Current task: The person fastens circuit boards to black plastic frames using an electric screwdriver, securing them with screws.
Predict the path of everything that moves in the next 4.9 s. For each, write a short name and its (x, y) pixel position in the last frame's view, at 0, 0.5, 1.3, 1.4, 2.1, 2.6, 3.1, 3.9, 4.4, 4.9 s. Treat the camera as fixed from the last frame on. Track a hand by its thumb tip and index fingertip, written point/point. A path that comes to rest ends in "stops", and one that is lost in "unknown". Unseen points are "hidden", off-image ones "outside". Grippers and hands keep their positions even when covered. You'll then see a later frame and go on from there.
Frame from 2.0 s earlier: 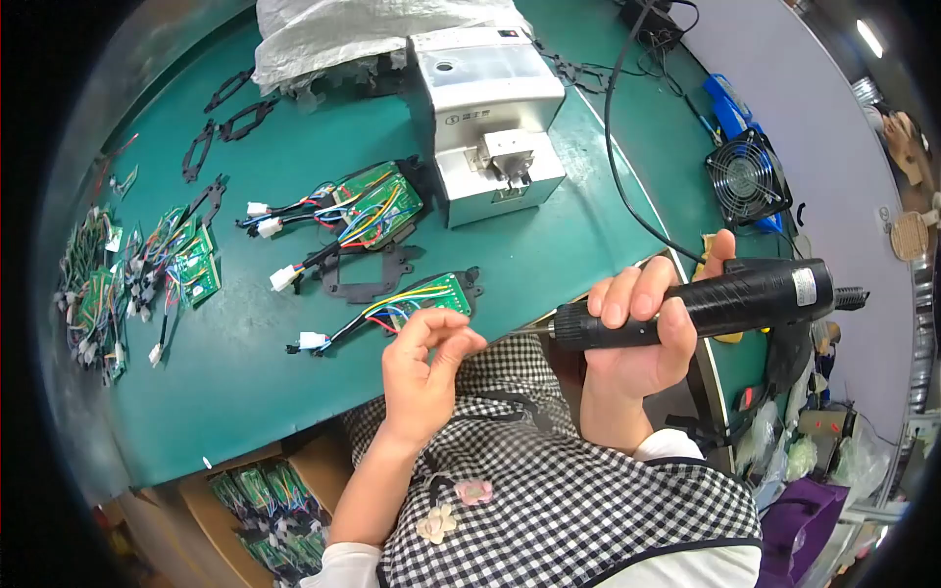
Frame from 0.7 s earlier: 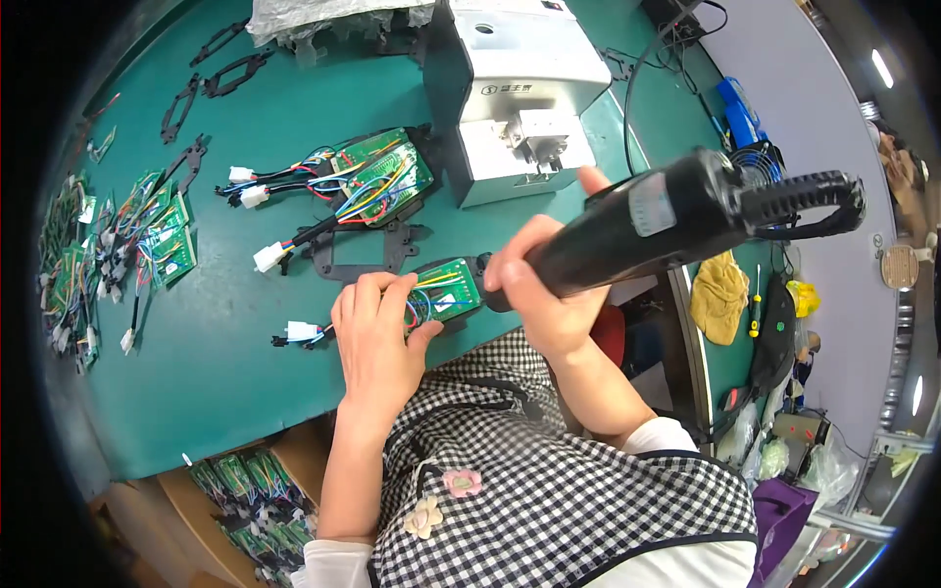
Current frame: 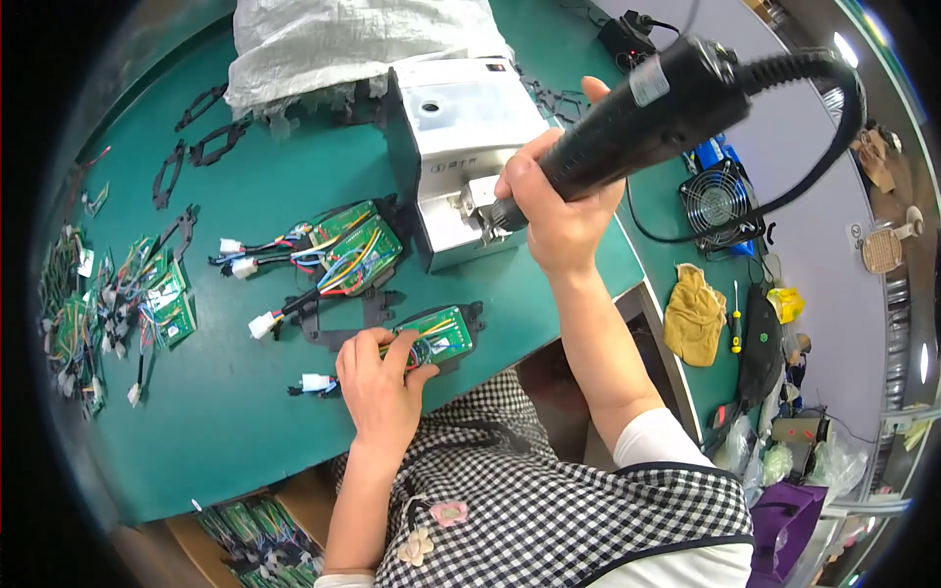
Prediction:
black electric screwdriver: (625, 132) (491, 235) (687, 199) (671, 176) (511, 254) (401, 273) (609, 123) (525, 341) (463, 360) (647, 311)
green circuit board with wires: (437, 335) (430, 344) (437, 339) (436, 340) (432, 347) (434, 341) (436, 335) (432, 333) (409, 315) (379, 290)
black plastic frame: (469, 316) (449, 369) (470, 317) (470, 317) (451, 367) (460, 341) (469, 314) hidden hidden (441, 271)
left hand: (422, 374)/(411, 340) (425, 373)/(414, 350) (420, 377)/(409, 351) (419, 378)/(409, 350) (427, 374)/(416, 347) (425, 370)/(412, 351) (412, 372)/(404, 334) (404, 356)/(410, 337) (402, 352)/(407, 342) (320, 300)/(327, 295)
right hand: (517, 165)/(581, 99) (394, 291)/(437, 192) (610, 183)/(688, 118) (570, 167)/(658, 106) (398, 305)/(452, 192) (359, 347)/(340, 284) (500, 164)/(558, 80) (416, 366)/(451, 269) (383, 389)/(364, 314) (593, 322)/(633, 239)

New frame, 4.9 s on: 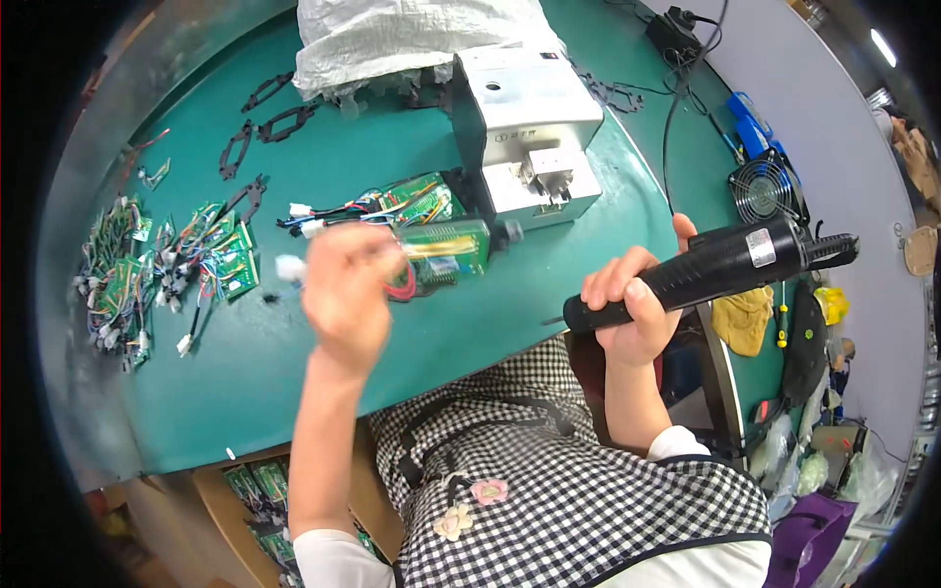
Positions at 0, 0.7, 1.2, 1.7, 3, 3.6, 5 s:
black electric screwdriver: (691, 275) (672, 260) (707, 290) (712, 307) (646, 312) (641, 267) (676, 175)
green circuit board with wires: (441, 250) (400, 178) stops
black plastic frame: (500, 235) (439, 166) stops
black plastic frame: (400, 276) (401, 275) (403, 274) (403, 274) (429, 326) (427, 323) (472, 299)
green circuit board with wires: hidden hidden hidden hidden hidden (139, 318) (458, 320)
left hand: (384, 254)/(392, 247) (450, 315)/(453, 311) (461, 334)/(460, 325) (429, 328)/(433, 326) (441, 356)/(434, 336) (179, 323)/(141, 298) (450, 355)/(434, 305)
right hand: (640, 281)/(677, 209) (623, 266)/(653, 209) (666, 289)/(709, 226) (684, 331)/(721, 227) (667, 309)/(679, 230) (654, 256)/(663, 186) (611, 174)/(657, 105)

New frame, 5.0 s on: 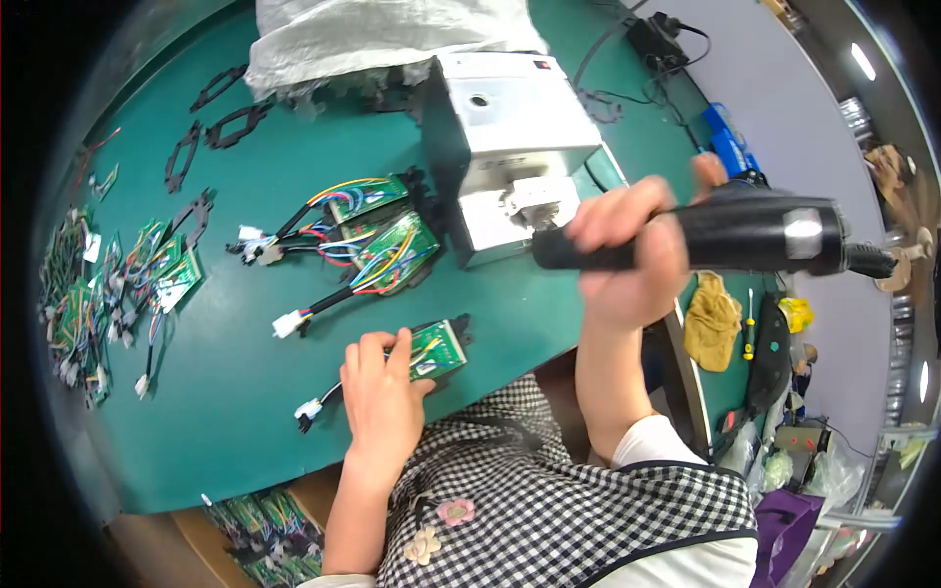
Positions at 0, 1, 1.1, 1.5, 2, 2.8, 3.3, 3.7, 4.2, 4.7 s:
black electric screwdriver: (698, 235) (585, 264) (552, 296) (744, 215) (599, 268) (578, 240) (681, 202) (547, 316) (399, 355) (668, 319)
black plastic frame: (450, 332) (464, 357) (466, 349) (476, 317) (454, 365) (455, 364) (472, 311) (458, 297) (440, 279) (421, 260)
green circuit board with wires: (432, 350) (446, 335) (439, 337) (444, 334) (445, 335) (443, 339) (441, 327) (432, 328) (411, 285) (390, 241)
left hand: (424, 386)/(407, 335) (435, 369)/(423, 319) (435, 369)/(425, 320) (432, 371)/(412, 311) (429, 373)/(412, 354) (430, 376)/(411, 349) (420, 365)/(396, 305) (429, 362)/(407, 305) (431, 360)/(408, 320) (384, 288)/(356, 237)
right hand: (631, 230)/(683, 148) (482, 320)/(510, 229) (462, 352)/(469, 276) (663, 198)/(699, 137) (503, 291)/(557, 170) (451, 286)/(465, 200) (594, 220)/(631, 139) (437, 353)/(479, 240) (381, 407)/(347, 344) (615, 338)/(642, 249)

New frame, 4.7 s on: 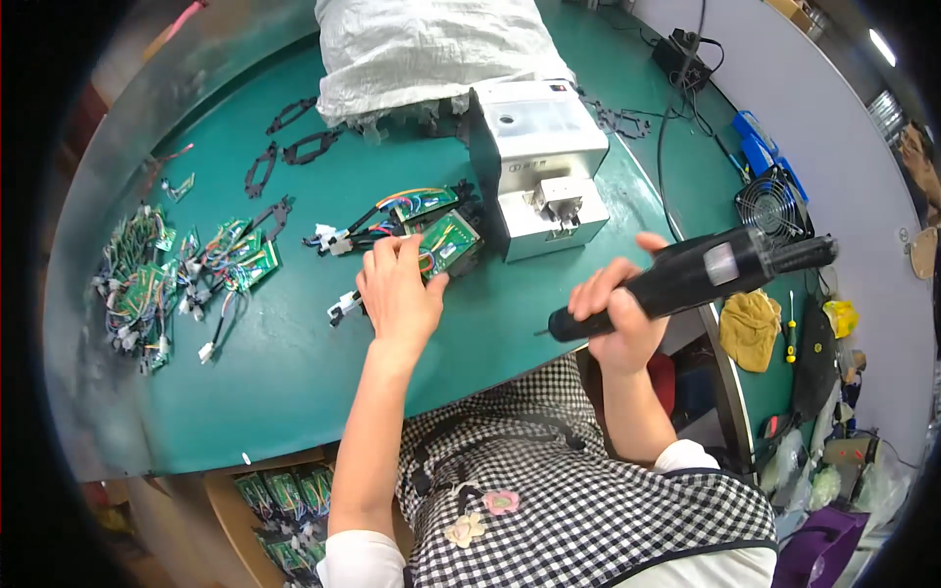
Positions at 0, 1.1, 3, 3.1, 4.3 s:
black electric screwdriver: (669, 284) (652, 279) (472, 250) (473, 248) (378, 341)
black plastic frame: (463, 191) (442, 187) hidden hidden hidden
bunch of circuit boards on frames: (446, 241) (446, 241) (423, 283) (423, 287) outside
left hand: (439, 280)/(416, 236) (420, 241)/(403, 199) (474, 308)/(433, 243) (471, 309)/(429, 246) (340, 586)/outside
right hand: (619, 298)/(643, 227) (611, 289)/(621, 252) (474, 285)/(464, 230) (476, 281)/(469, 231) (361, 359)/(350, 299)

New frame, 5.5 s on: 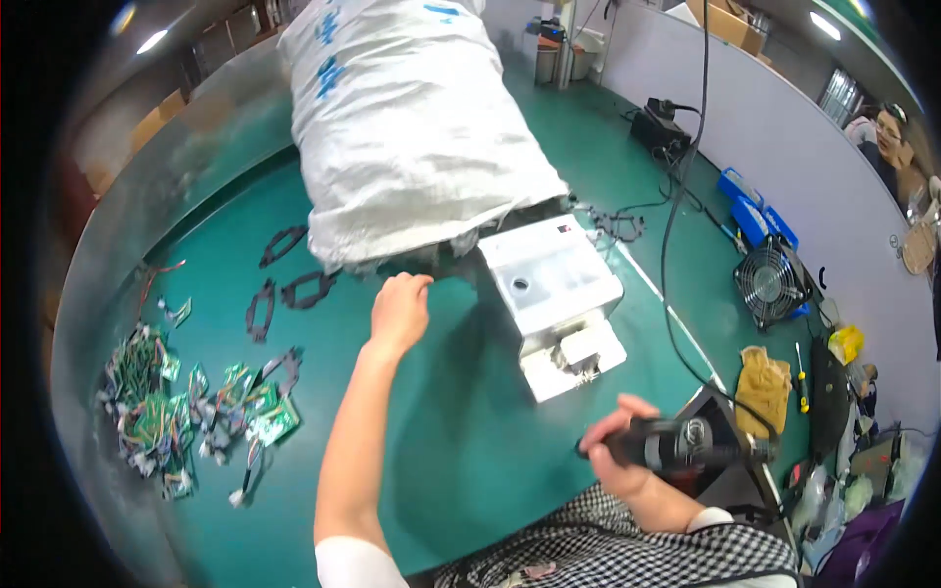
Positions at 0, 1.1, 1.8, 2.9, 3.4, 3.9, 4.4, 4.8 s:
black electric screwdriver: (662, 444) (667, 410) (635, 425) (470, 478) (739, 355) (679, 298) (626, 380) (588, 382)
bunch of black plastic frames: hidden (421, 333) (376, 388) stops
black plastic frame: hidden hidden (462, 426) (488, 472) (488, 472) (488, 472) (512, 455) (507, 452)
green circuit board with wires: hidden hidden hidden hidden (218, 421) (457, 477) (497, 463) (498, 465)
green circuit board with wires: (273, 422) (273, 422) (273, 422) (323, 466) (348, 482) stops
small green circuit board with wires: hidden hidden (258, 400) (286, 460) (292, 465) stops
left hand: (411, 303)/(414, 292) (411, 320)/(405, 286) (530, 433)/(505, 418) (286, 474)/(271, 432) (248, 452)/(204, 414) (461, 503)/(436, 463) (494, 491)/(477, 453) (498, 491)/(479, 455)
right hand: (588, 446)/(626, 393) (620, 426)/(642, 374) (579, 433)/(616, 377) (510, 484)/(473, 454) (677, 370)/(719, 289) (612, 343)/(615, 248) (552, 412)/(594, 322) (509, 424)/(525, 358)

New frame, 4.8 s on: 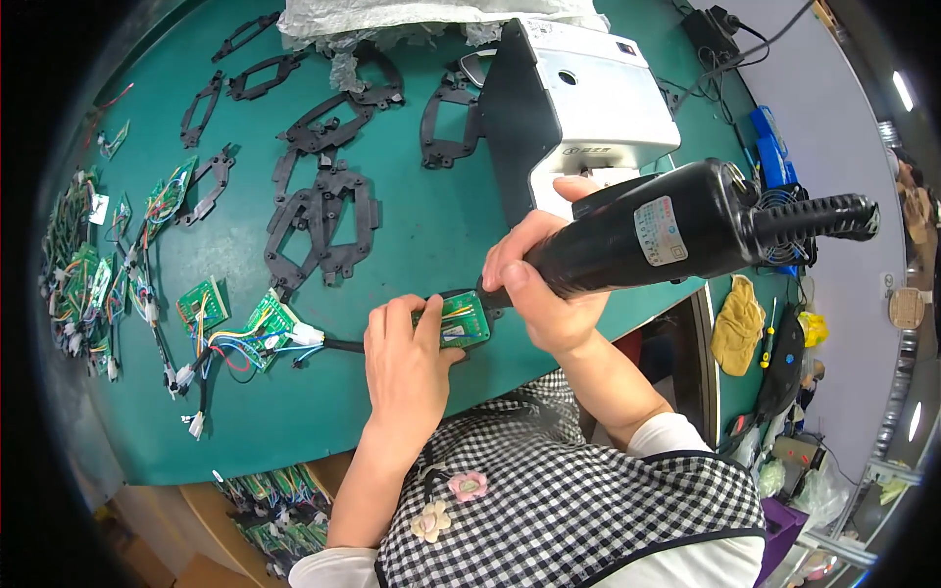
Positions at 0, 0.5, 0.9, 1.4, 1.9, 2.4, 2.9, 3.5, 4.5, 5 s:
black electric screwdriver: (625, 238) (774, 256) (767, 219) (669, 267) (806, 243) (696, 283) (406, 224) (787, 191) (534, 322) (732, 244)
black plastic frame: (482, 306) (507, 306) (534, 308) (524, 297) (542, 304) (497, 350) (514, 327) (535, 297) (469, 358) (414, 407)
green circuit board with wires: (457, 319) (465, 321) (482, 314) (487, 310) (482, 309) (486, 311) (483, 309) (479, 307) (426, 333) (390, 351)
left hand: (451, 354)/(436, 302) (460, 353)/(447, 301) (464, 347)/(452, 293) (466, 346)/(457, 297) (460, 354)/(447, 292) (459, 349)/(449, 318) (464, 348)/(450, 326) (447, 357)/(444, 315) (438, 330)/(459, 314) (305, 329)/(319, 310)
right hand: (500, 268)/(545, 179) (712, 225)/(771, 163) (688, 218)/(734, 151) (552, 306)/(593, 217) (729, 213)/(775, 153) (599, 286)/(672, 172) (392, 321)/(378, 235) (712, 171)/(754, 124) (444, 357)/(444, 282) (597, 261)/(617, 155)

